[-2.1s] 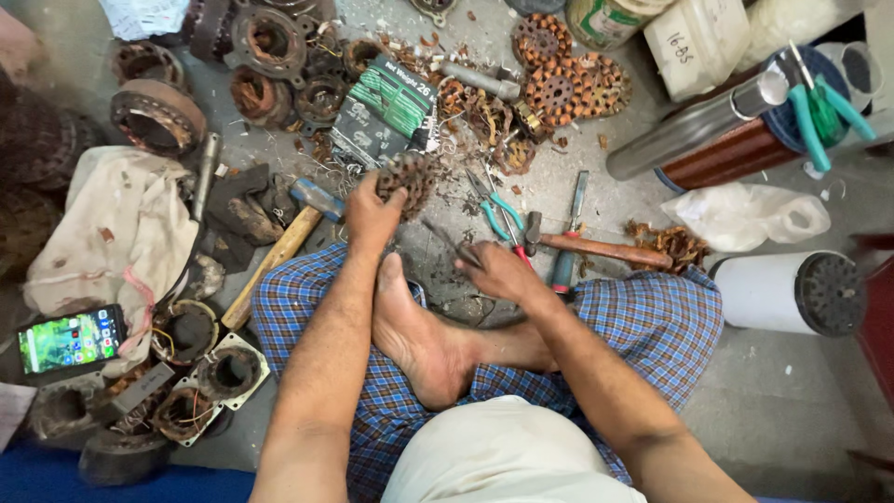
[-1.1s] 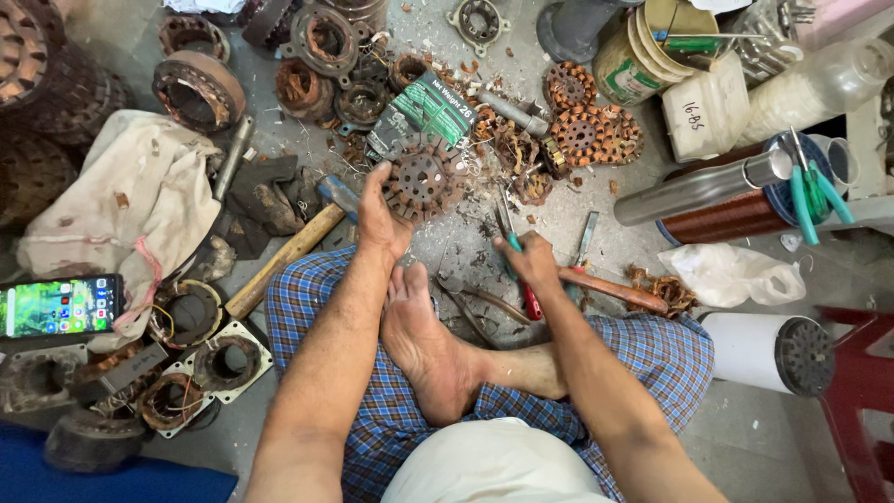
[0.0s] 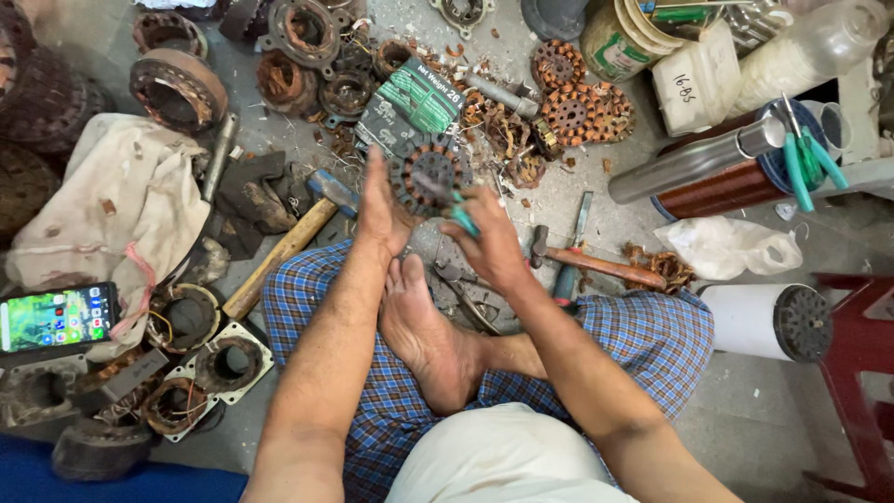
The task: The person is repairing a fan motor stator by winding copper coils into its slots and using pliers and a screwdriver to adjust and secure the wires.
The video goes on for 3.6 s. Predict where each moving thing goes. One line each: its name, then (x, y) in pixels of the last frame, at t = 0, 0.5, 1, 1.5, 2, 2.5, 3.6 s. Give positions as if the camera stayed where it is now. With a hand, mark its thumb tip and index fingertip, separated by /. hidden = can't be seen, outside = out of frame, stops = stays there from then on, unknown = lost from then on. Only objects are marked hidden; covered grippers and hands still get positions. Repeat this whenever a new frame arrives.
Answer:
round slotted motor stator: (430, 176) (428, 180) (435, 187) (438, 193) (407, 183) (395, 160) (415, 167)
teal-handled long-nose pliers: (453, 208) (480, 237) (465, 250) (464, 237) (464, 234) hidden (453, 238)
left hand: (370, 157)/(404, 157) (421, 173)/(394, 152) (425, 173)/(419, 159) (438, 184)/(424, 164) (410, 177)/(383, 160) (396, 161)/(361, 151) (400, 160)/(387, 141)
right hand: (439, 228)/(453, 211) (473, 254)/(485, 262) (479, 243)/(479, 278) (467, 245)/(475, 270) (459, 245)/(464, 239) unknown

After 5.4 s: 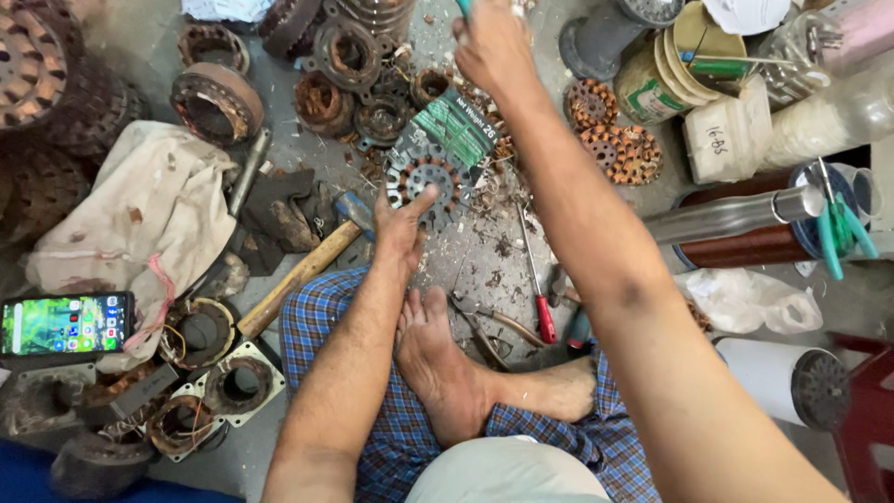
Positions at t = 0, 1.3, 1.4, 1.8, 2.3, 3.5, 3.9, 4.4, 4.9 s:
round slotted motor stator: (427, 187) (458, 209) (454, 201) (436, 202) (432, 191) (455, 199) (434, 196) stops
teal-handled long-nose pliers: hidden (484, 260) (482, 269) (498, 241) (476, 19) (482, 259) (494, 252) stops
left hand: (440, 196)/(399, 176) (460, 207)/(437, 178) (464, 211)/(437, 183) (438, 193)/(413, 176) (440, 196)/(410, 163) (459, 199)/(439, 176) (434, 190)/(404, 184) (436, 190)/(416, 174) (435, 181)/(407, 169)

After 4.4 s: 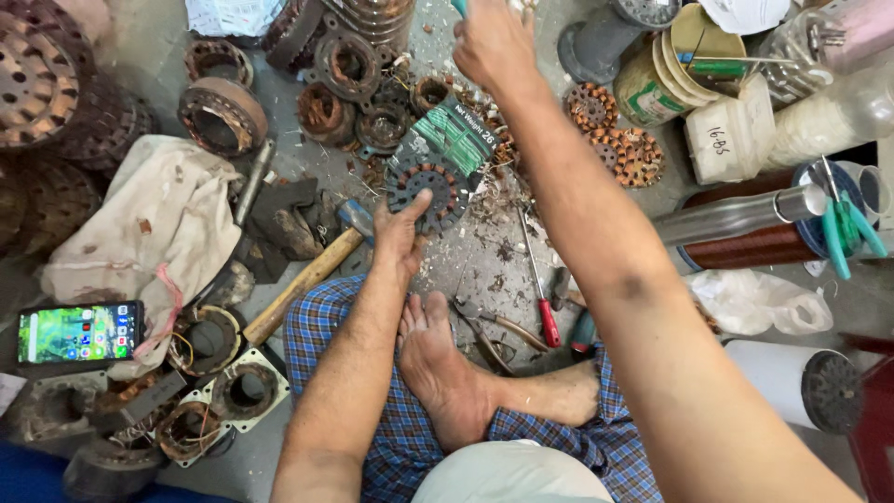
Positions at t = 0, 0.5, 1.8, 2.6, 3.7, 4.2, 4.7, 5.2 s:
teal-handled long-nose pliers: (489, 255) (490, 257) (534, 112) (488, 254) (522, 59) (484, 225) (480, 246) (472, 269)
left hand: (430, 194)/(409, 179) (428, 185)/(401, 173) (436, 199)/(423, 184) (432, 190)/(414, 180) (425, 193)/(415, 184) (422, 184)/(391, 190) (435, 186)/(418, 176) (428, 185)/(397, 180)

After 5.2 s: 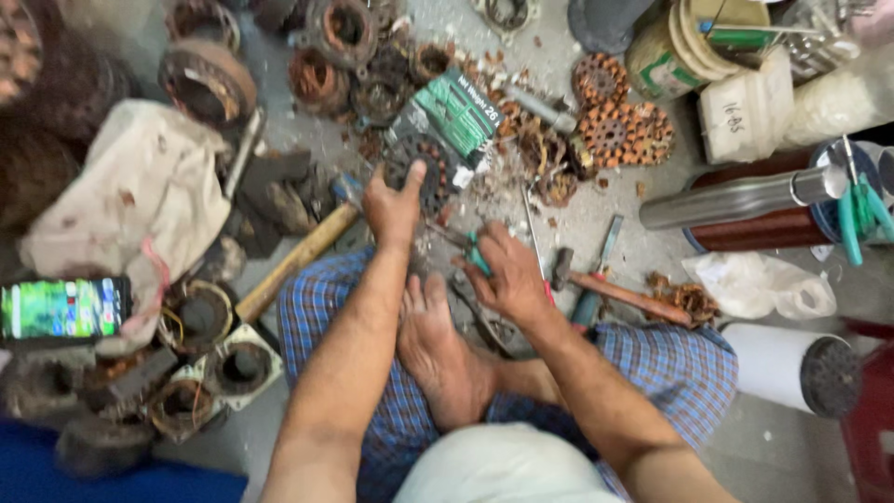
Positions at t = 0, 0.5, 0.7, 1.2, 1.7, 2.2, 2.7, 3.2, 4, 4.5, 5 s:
round slotted motor stator: (418, 172) (424, 165) (415, 163) (431, 170) (441, 171) (433, 167) (433, 182) (423, 173) (435, 165) (446, 171) (441, 169)
teal-handled long-nose pliers: (469, 250) (458, 5) (473, 101) (483, 227) (479, 237) (468, 234) (473, 253) (478, 244) (486, 229) (482, 249) (481, 232)
left hand: (426, 164)/(393, 160) (420, 167)/(410, 164) (418, 167)/(403, 160) (434, 171)/(420, 157) (436, 167)/(427, 162) (430, 164)/(418, 150) (442, 172)/(413, 159) (425, 172)/(395, 177) (434, 164)/(421, 152) (440, 169)/(433, 156) (450, 171)/(429, 159)
right hand: (460, 252)/(479, 241) (449, 5)/outside (464, 124)/(471, 143) (472, 240)/(484, 254) (472, 250)/(473, 270) (476, 237)/(469, 260) (466, 259)/(477, 255) unknown

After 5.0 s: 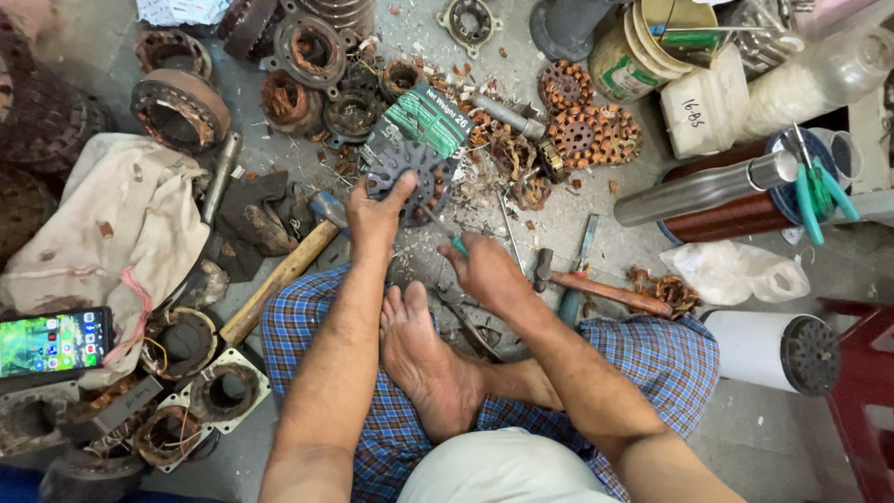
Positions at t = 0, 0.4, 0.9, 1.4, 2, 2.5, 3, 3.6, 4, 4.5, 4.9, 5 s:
round slotted motor stator: (408, 182) (384, 178) (383, 172) (400, 173) (411, 189) (396, 187) (382, 169) (400, 174) (418, 182) (400, 181) (390, 156) (387, 158)
teal-handled long-nose pliers: (453, 240) (480, 190) (432, 99) (458, 226) (450, 238) (467, 219) (463, 222) (459, 225) (457, 251) (456, 227) (411, 8) outside
left hand: (416, 183)/(396, 173) (386, 174)/(360, 175) (385, 177)/(360, 182) (398, 175)/(387, 171) (409, 181)/(394, 174) (392, 173)/(378, 180) (377, 175)/(361, 184) (397, 175)/(386, 164) (404, 180)/(400, 170) (398, 174)/(385, 171) (386, 166)/(381, 160) (384, 166)/(381, 159)
right hand: (441, 257)/(460, 262) (469, 189)/(467, 185) (426, 120)/(438, 132) (451, 240)/(464, 253) (443, 247)/(454, 261) (463, 233)/(470, 228) unknown

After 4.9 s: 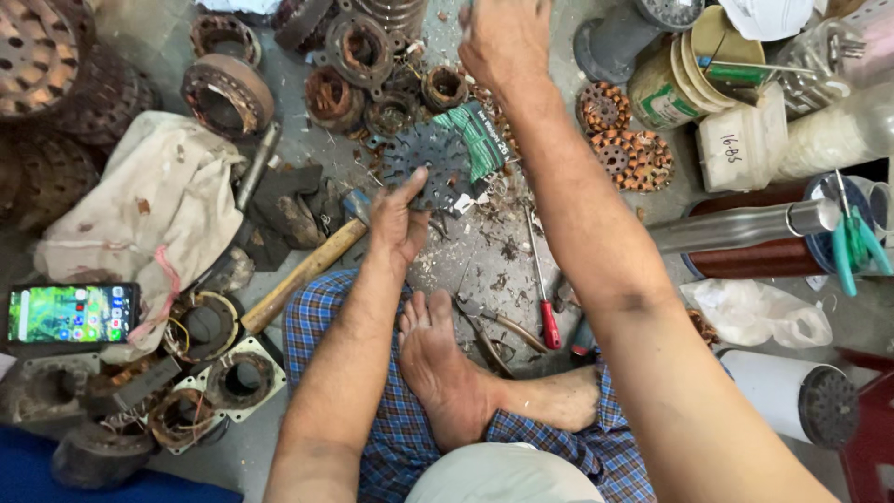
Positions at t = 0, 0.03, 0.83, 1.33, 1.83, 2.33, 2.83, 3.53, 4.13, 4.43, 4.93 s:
round slotted motor stator: (426, 166) (424, 168) (430, 179) (418, 183) (423, 180) (424, 184) (440, 212) (495, 269) (472, 381) outside outside
teal-handled long-nose pliers: (467, 23) (465, 5) (487, 234) (489, 250) (494, 265) (497, 275) (496, 273) (500, 298) (504, 325) stops
left hand: (422, 176)/(416, 169) (420, 176)/(417, 168) (429, 178)/(418, 167) (409, 177)/(395, 183) (427, 187)/(413, 183) (404, 173)/(404, 173) (418, 196)/(412, 194) (509, 282)/(491, 224) (494, 434)/(464, 345) outside outside
right hand: (475, 15)/outside (466, 16)/outside (479, 247)/(491, 261) (470, 258)/(475, 246) (477, 2)/outside (493, 288)/(503, 281) (490, 291)/(506, 276) (507, 273)/(502, 278) (546, 319)/(515, 297) (534, 300)/(510, 290) (511, 294)/(495, 282)

